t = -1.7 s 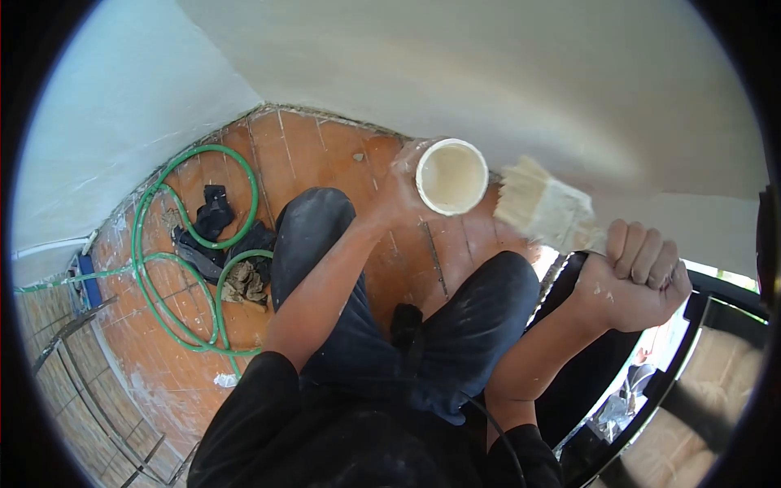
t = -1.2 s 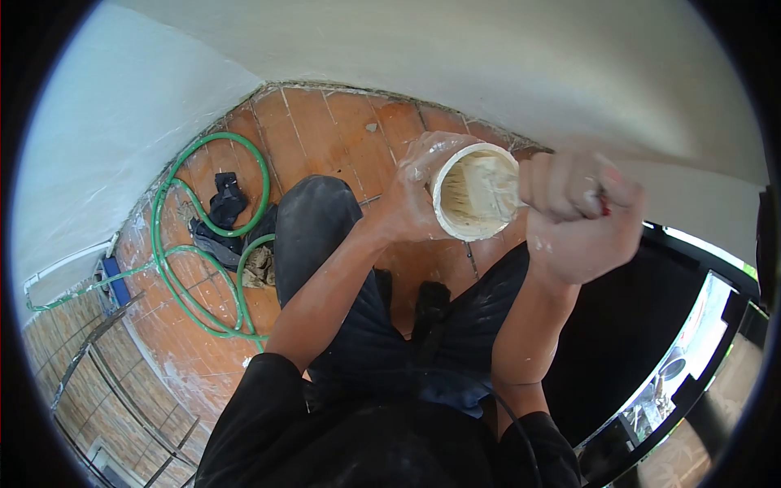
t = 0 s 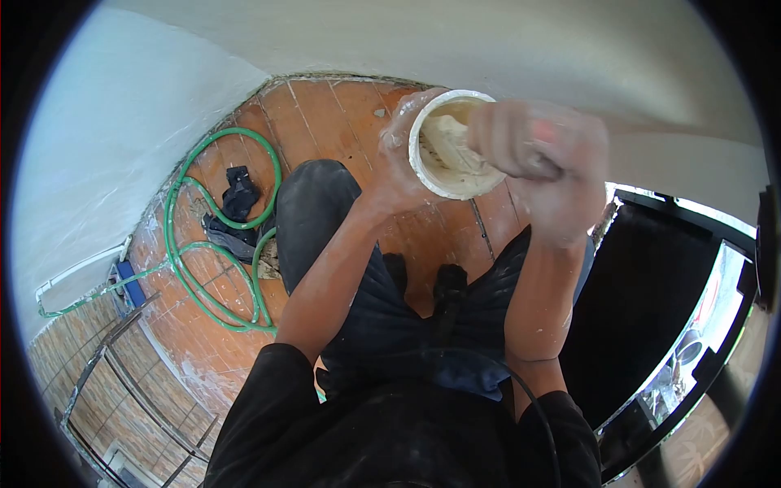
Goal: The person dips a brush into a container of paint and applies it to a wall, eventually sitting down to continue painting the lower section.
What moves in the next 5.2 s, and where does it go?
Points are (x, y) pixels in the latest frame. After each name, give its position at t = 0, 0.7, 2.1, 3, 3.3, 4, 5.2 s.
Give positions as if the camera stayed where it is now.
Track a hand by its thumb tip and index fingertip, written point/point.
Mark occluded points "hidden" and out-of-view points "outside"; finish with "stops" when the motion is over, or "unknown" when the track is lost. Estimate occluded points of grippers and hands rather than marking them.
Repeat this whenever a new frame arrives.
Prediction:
white plastic paint cup: (455, 144) (462, 138) (442, 123) (444, 114) (443, 112) (460, 120) (427, 107)
wide paint brush: (456, 143) (462, 127) (429, 133) (503, 119) (499, 118) (528, 120) (585, 107)
left hand: (479, 183)/(451, 97) (479, 171)/(449, 92) (466, 157)/(438, 92) (474, 144)/(443, 90) (477, 149)/(449, 87) (478, 148)/(449, 88) (459, 140)/(433, 96)
right hand: (519, 140)/(511, 163) (521, 98)/(522, 136) (536, 122)/(531, 166) (606, 106)/(604, 138) (596, 106)/(595, 137) (640, 113)/(632, 148) (664, 163)/(655, 181)

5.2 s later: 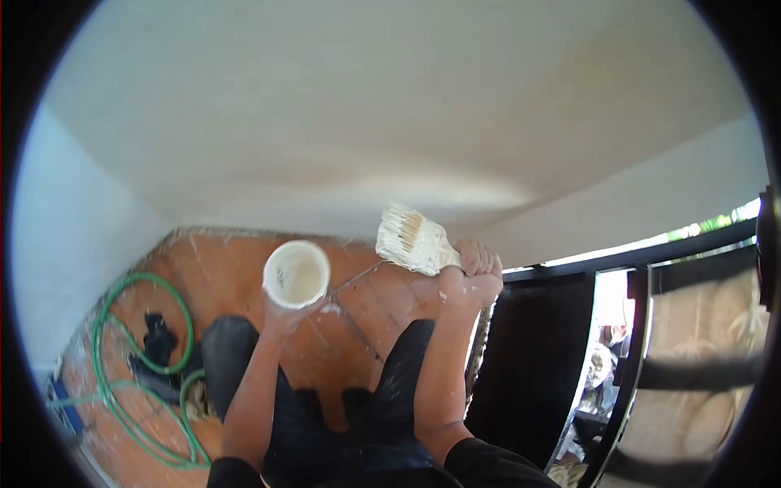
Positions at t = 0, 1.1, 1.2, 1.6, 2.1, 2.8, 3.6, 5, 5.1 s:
white plastic paint cup: (297, 274) (296, 261) (296, 260) (292, 271) (281, 274) (311, 270) (286, 296) (284, 268) (286, 265)
wide paint brush: (419, 242) (675, 84) (707, 85) (468, 214) (652, 133) hidden (643, 144) (614, 115) (559, 156)
left hand: (323, 297)/(301, 263) (321, 287)/(304, 254) (320, 283)/(302, 251) (320, 291)/(298, 256) (306, 290)/(280, 259) (335, 292)/(314, 257) (315, 329)/(294, 292) (316, 286)/(286, 255) (316, 286)/(286, 252)
right hand: (496, 258)/(492, 275) (750, 193)/(719, 194) unknown

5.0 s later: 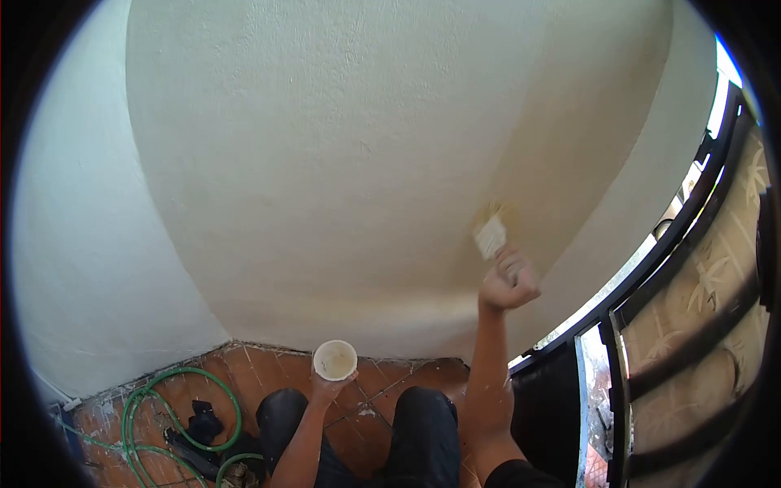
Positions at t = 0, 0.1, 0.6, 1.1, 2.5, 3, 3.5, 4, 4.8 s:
white plastic paint cup: (334, 361) (336, 359) (330, 364) (320, 365) (356, 361) (341, 356) (347, 373) (347, 377) (351, 368)
wide paint brush: (492, 234) (472, 266) outside (426, 283) (484, 177) (468, 251) (478, 295) (540, 228) (462, 265)
left hand: (357, 373)/(336, 353) (357, 372)/(336, 351) (349, 368)/(328, 350) (339, 376)/(323, 360) (375, 379)/(356, 354) (363, 370)/(341, 347) (372, 389)/(350, 358) (371, 396)/(351, 365) (370, 388)/(354, 358)
right hand: (525, 271)/(511, 282) (502, 290)/(491, 301) unknown

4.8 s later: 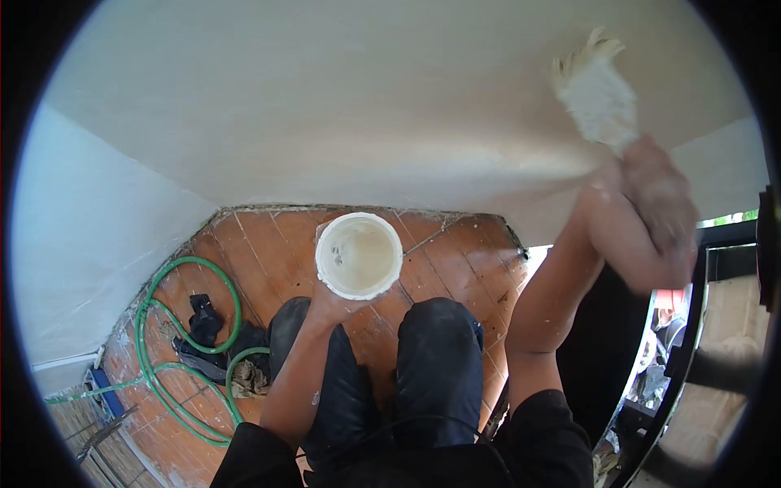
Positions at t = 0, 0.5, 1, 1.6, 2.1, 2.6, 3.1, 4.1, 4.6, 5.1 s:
white plastic paint cup: (359, 256) (346, 261) (335, 289) (304, 267) (358, 274) (329, 276) (346, 284) (324, 287) (332, 241) (363, 238)
wide paint brush: (600, 100) (509, 177) (539, 192) (485, 279) (440, 278) (437, 272) (517, 190) (537, 172) (512, 188) (603, 191)
left hand: (390, 291)/(364, 238) (384, 293)/(346, 237) (380, 325)/(347, 255) (316, 298)/(294, 252) (381, 305)/(346, 243) (358, 308)/(343, 275) (381, 321)/(338, 245) (372, 313)/(324, 246) (371, 263)/(328, 218) (394, 266)/(343, 202)
right hand: (631, 233)/(618, 232) (551, 194)/(536, 198) (562, 211)/(549, 220) (536, 291)/(522, 287) (473, 296)/(460, 293) (435, 301)/(430, 295) (499, 210)/(487, 212) (525, 198)/(520, 208) (516, 216)/(517, 207) (611, 242)/(586, 246)

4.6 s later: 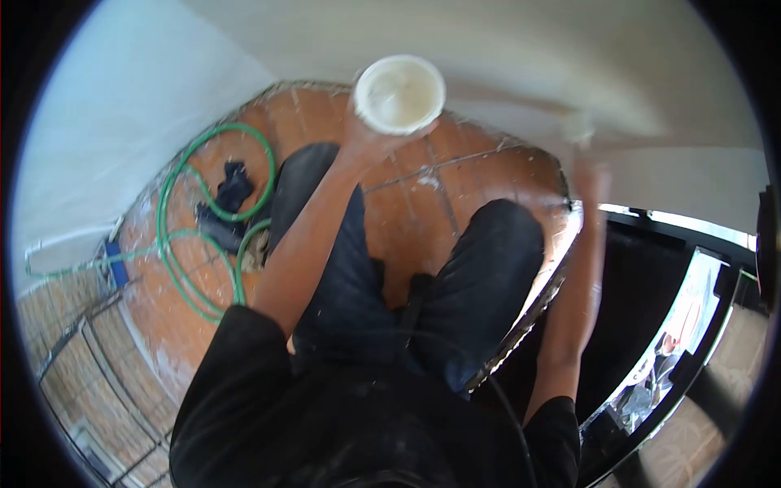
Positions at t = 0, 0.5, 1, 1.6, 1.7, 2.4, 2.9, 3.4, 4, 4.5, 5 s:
white plastic paint cup: (399, 95) (432, 98) (516, 143) (548, 193) (545, 199) (542, 195) (536, 188) (526, 175) (527, 169) (525, 160) (524, 150)
wide paint brush: (578, 129) (671, 129) (694, 256) (576, 218) (571, 216) (545, 183) (537, 182) (528, 169) (538, 174) (562, 174) (566, 164)
left hand: (433, 126)/(400, 75) (456, 132)/(420, 63) (508, 181)/(516, 120) (539, 233)/(567, 171) (537, 242)/(569, 175) (531, 237)/(558, 165) (526, 229)/(546, 153) (528, 224)/(546, 143) (521, 209)/(532, 128) (521, 203)/(533, 128) (521, 196)/(530, 124)
right hand: (575, 157)/(578, 149) (671, 180)/(646, 180) (709, 319)/(697, 320) (621, 266)/(638, 297) (612, 255)/(634, 287) (569, 198)/(597, 213) (559, 185)/(600, 208) (549, 176)/(569, 177) (577, 195)/(605, 209) (595, 204)/(624, 236) (601, 205)/(628, 231)

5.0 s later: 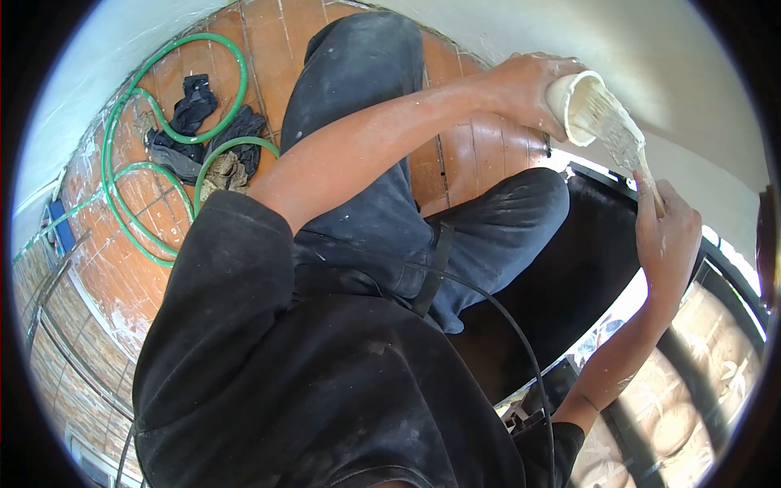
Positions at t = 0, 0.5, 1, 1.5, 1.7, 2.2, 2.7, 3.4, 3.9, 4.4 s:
white plastic paint cup: (575, 106) (562, 104) (559, 106) (552, 109) (548, 112) (563, 106) (560, 91) (553, 92) (551, 72) (544, 48)
wide paint brush: (619, 134) (601, 132) (611, 143) (586, 139) (588, 143) (610, 157) (595, 142) (583, 138) (565, 119) (559, 100)
left hand: (564, 144)/(583, 86) (553, 140)/(564, 83) (549, 140)/(559, 84) (540, 136)/(554, 84) (532, 138)/(545, 88) (556, 140)/(569, 83) (560, 124)/(567, 70) (550, 124)/(562, 68) (553, 106)/(554, 51) (551, 83)/(547, 27)
right hand: (645, 178)/(653, 203) (628, 171)/(635, 203) (636, 179)/(623, 211) (604, 179)/(605, 204) (608, 181)/(605, 209) (619, 198)/(595, 218) (589, 181)/(566, 201) (583, 182)/(572, 210) (566, 157)/(544, 175) (568, 140)/(545, 163)

